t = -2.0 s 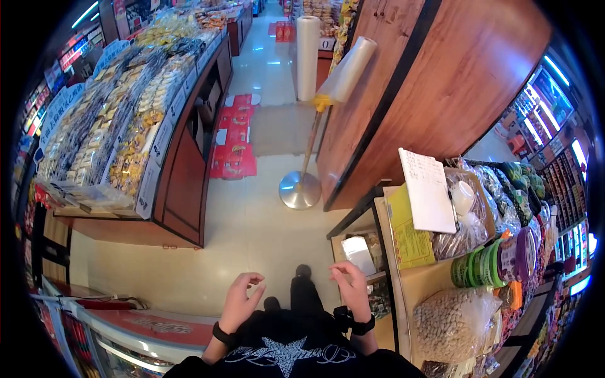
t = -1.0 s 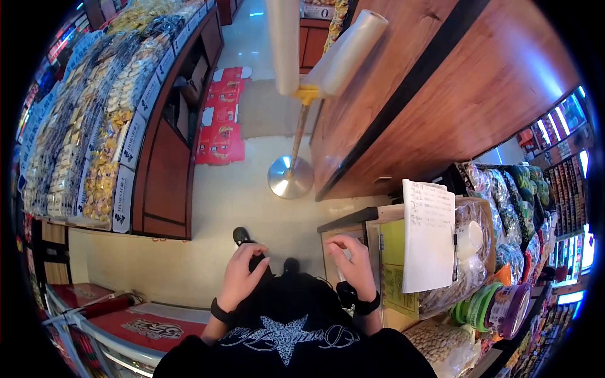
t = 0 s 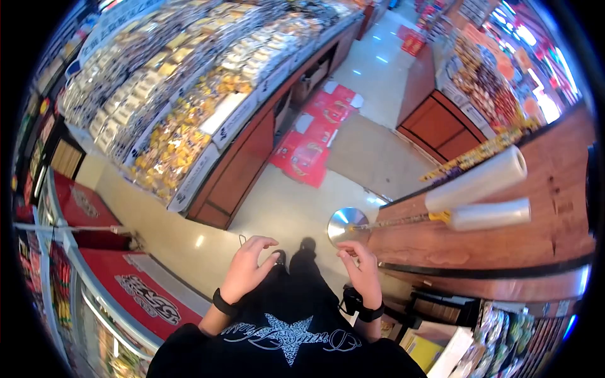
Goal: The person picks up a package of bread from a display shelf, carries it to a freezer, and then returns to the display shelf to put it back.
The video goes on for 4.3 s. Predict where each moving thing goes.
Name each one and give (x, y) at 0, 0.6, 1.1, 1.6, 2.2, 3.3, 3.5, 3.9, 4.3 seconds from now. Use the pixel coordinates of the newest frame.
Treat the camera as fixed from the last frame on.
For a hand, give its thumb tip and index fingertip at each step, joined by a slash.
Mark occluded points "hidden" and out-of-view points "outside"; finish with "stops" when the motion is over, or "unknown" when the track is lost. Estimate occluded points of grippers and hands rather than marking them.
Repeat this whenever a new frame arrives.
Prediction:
clear bag of yellow bread: hidden hidden hidden hidden (197, 104) (191, 105) (178, 121) (204, 237) (249, 307)
left hand: (277, 256)/(274, 244) (254, 176)/(248, 167) (261, 134)/(253, 128) (214, 97)/(207, 93) (190, 113)/(186, 120) (192, 104)/(185, 112) (185, 129)/(171, 135) (223, 239)/(203, 262) (263, 296)/(261, 310)
right hand: (342, 254)/(341, 246) (312, 144)/(308, 138) (309, 113)/(306, 110) (256, 73)/(253, 71) (211, 95)/(208, 96) (207, 94)/(201, 98) (193, 101)/(184, 108) (199, 183)/(184, 207) (217, 272)/(212, 300)

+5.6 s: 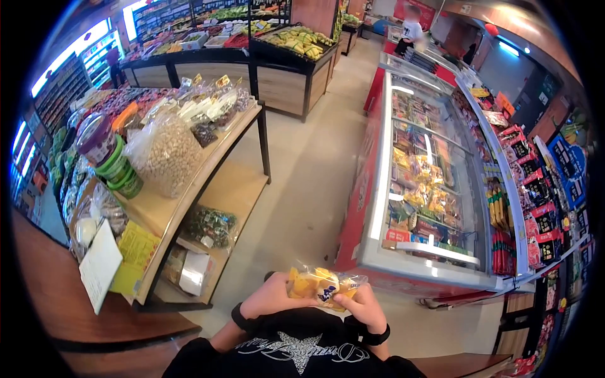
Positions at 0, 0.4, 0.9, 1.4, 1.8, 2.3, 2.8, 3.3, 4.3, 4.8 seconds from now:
clear bag of yellow bread: (323, 286) (279, 224) (280, 178) (325, 135) (358, 131) (364, 109) (360, 98) (388, 109) (430, 151) (439, 171)
left hand: (314, 304)/(312, 283) (268, 234)/(271, 220) (274, 184)/(276, 175) (320, 133)/(314, 140) (349, 126)/(346, 129) (353, 105)/(351, 109) (347, 91)/(348, 94) (379, 99)/(380, 102) (422, 138)/(427, 142) (435, 159)/(436, 163)
right hand: (333, 299)/(330, 291) (279, 237)/(283, 227) (282, 181)/(286, 178) (337, 133)/(336, 134) (368, 131)/(365, 134) (374, 109)/(371, 112) (360, 97)/(363, 104) (387, 106)/(393, 115) (427, 153)/(435, 161) (438, 171)/(444, 183)

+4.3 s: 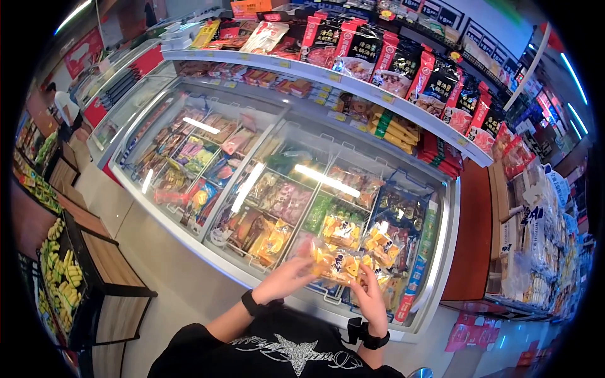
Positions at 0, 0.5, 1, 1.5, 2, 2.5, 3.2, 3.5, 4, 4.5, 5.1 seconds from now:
clear bag of yellow bread: (337, 264) (345, 231) (342, 228) (343, 226) (343, 226) (343, 226) (343, 226) (343, 226) (343, 226) (343, 226) hidden
left hand: (314, 277)/(313, 258) (335, 241)/(328, 228) (336, 237)/(328, 222) (309, 248)/(298, 228) (278, 285)/(261, 263) (230, 317)/(214, 290) (261, 353)/(254, 323) (324, 372)/(325, 344) outside/(419, 376) outside (496, 372)/(500, 369)
right hand: (350, 283)/(360, 264) (355, 244)/(366, 231) (350, 243)/(362, 232) (348, 257)/(355, 244) (322, 275)/(323, 259) (287, 301)/(290, 282) (307, 354)/(317, 340) outside/(371, 368) outside outside outside

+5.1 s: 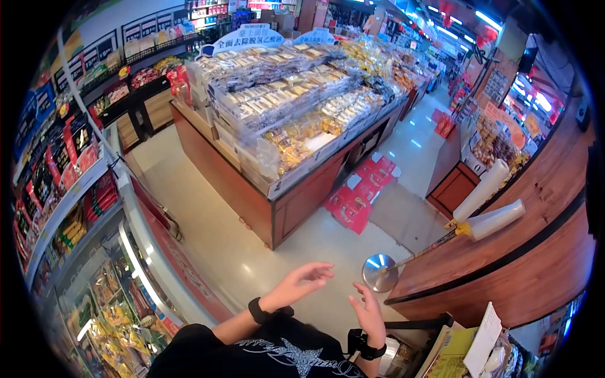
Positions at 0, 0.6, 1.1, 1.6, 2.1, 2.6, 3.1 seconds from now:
left hand: (323, 283)/(331, 266) (356, 202)/(355, 190) (363, 173)/(359, 165) (340, 129)/(338, 126) (321, 118)/(316, 121) (312, 130)/(307, 134) (315, 131)/(307, 135)
right hand: (351, 298)/(357, 285) (383, 216)/(384, 208) (403, 194)/(400, 191) (384, 144)/(381, 142) (349, 123)/(347, 121) (321, 125)/(317, 127) (320, 118)/(315, 121)

